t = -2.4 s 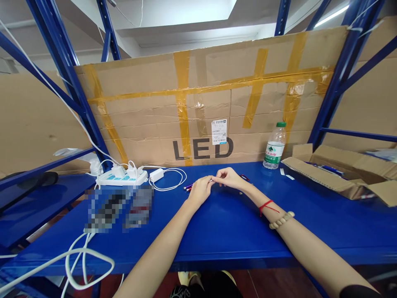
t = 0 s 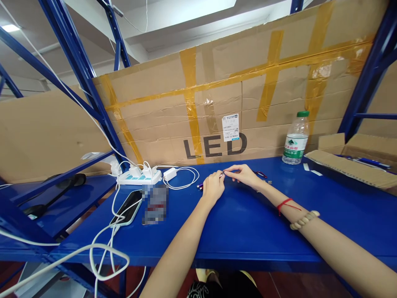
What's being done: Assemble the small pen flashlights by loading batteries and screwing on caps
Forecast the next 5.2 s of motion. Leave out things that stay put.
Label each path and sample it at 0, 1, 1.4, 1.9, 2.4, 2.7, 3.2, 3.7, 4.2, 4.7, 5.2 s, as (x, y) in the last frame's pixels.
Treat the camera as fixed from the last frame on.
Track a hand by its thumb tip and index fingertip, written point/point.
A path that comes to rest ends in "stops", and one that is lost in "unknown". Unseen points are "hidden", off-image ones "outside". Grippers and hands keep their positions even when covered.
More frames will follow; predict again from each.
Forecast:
right hand: (224, 173)/(223, 173) (225, 175)/(225, 175) (223, 172)/(223, 170) (224, 172)/(222, 170) (228, 176)/(225, 175) (228, 176)/(226, 174) (228, 177)/(229, 178) (226, 175)/(227, 177) (225, 174)/(227, 178) (225, 172)/(229, 177) (225, 173)/(223, 171)

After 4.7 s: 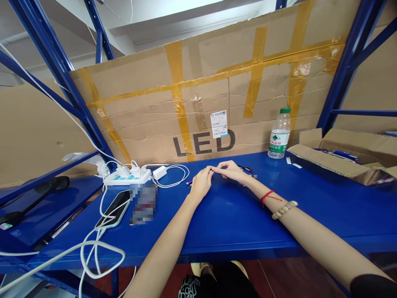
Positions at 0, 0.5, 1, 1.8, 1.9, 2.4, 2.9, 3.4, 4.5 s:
right hand: (212, 169)/(217, 174) (212, 170)/(211, 168) (216, 174)/(216, 174) (212, 172)/(218, 176) (211, 171)/(218, 176) (212, 170)/(216, 175) (211, 171)/(212, 174) (210, 170)/(208, 167) (215, 177)/(213, 174)

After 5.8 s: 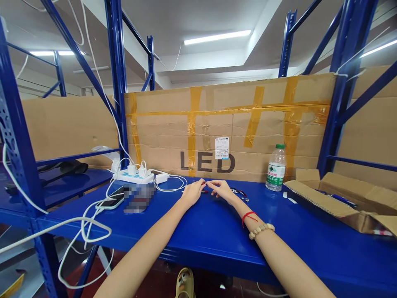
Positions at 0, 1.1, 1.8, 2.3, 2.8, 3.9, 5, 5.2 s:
left hand: (205, 184)/(206, 185) (206, 184)/(208, 182) (205, 183)/(207, 185) (210, 185)/(208, 190) (210, 191)/(209, 197) (208, 190)/(209, 194) (206, 188)/(206, 189) (206, 188)/(206, 189)
right hand: (206, 183)/(205, 184) (207, 183)/(206, 183) (207, 181)/(208, 185) (208, 187)/(206, 183) (208, 191)/(207, 189) (205, 188)/(209, 191) (221, 195)/(218, 192) (220, 194)/(217, 191)

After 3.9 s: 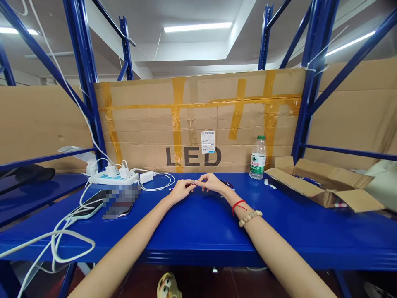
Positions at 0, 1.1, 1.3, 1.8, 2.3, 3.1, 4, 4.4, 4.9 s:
left hand: (196, 185)/(197, 189) (194, 183)/(193, 184) (194, 184)/(194, 185) (195, 184)/(194, 185) (194, 185)/(193, 185) (191, 181)/(192, 183) (191, 179)/(193, 178) (191, 180)/(194, 179) (193, 182)/(195, 184)
right hand: (192, 183)/(197, 186) (209, 188)/(206, 186) (208, 188)/(205, 185) (208, 185)/(204, 181) (194, 177)/(195, 171) (191, 177)/(191, 174) (191, 175)/(191, 175) (193, 179)/(191, 177) (195, 183)/(195, 182)

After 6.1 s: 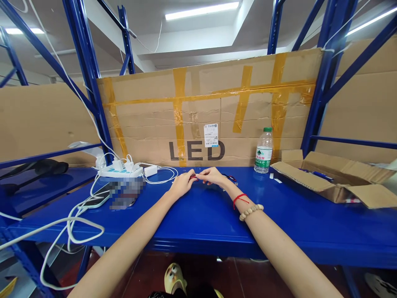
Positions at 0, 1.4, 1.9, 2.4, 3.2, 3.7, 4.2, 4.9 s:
red pen flashlight barrel: (193, 176) (192, 174) (194, 175) (194, 176) (196, 177) (202, 179) (205, 178) (206, 184)
small flashlight end cap: (197, 175) (209, 163) (212, 156) (207, 155) (229, 179) hidden hidden hidden
left hand: (196, 178)/(195, 178) (194, 175)/(197, 175) (196, 175)/(197, 176) (198, 176)/(198, 177) (201, 176)/(201, 178) (208, 180)/(209, 180) (208, 179)/(212, 179) (209, 185)/(208, 187)
right hand: (194, 176)/(197, 179) (209, 164)/(209, 165) (214, 155)/(215, 157) (208, 155)/(209, 158) (228, 180)/(229, 179) (211, 173)/(208, 170) (210, 178)/(209, 178) (211, 185)/(215, 186)

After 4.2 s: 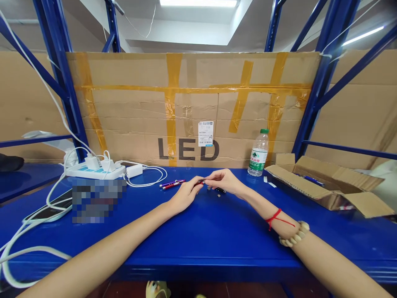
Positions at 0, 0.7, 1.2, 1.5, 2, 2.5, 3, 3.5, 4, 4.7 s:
red pen flashlight barrel: (199, 182) (200, 190) (197, 185) (198, 183) (202, 188) (198, 186) (196, 180) (188, 176) (193, 180) (193, 180)
left hand: (202, 184)/(206, 183) (203, 191)/(202, 194) (202, 187)/(200, 189) (202, 184)/(207, 183) (205, 188)/(206, 193) (201, 188)/(201, 189) (201, 182)/(202, 182) (193, 175)/(193, 177) (197, 179)/(198, 181) (198, 180)/(199, 182)
right hand: (205, 183)/(203, 182) (206, 192)/(210, 191) (203, 184)/(209, 189) (202, 181)/(209, 187) (206, 189)/(208, 188) (200, 184)/(206, 189) (199, 180)/(204, 185) (206, 188)/(208, 189) (199, 185)/(195, 184) (203, 178)/(202, 177)

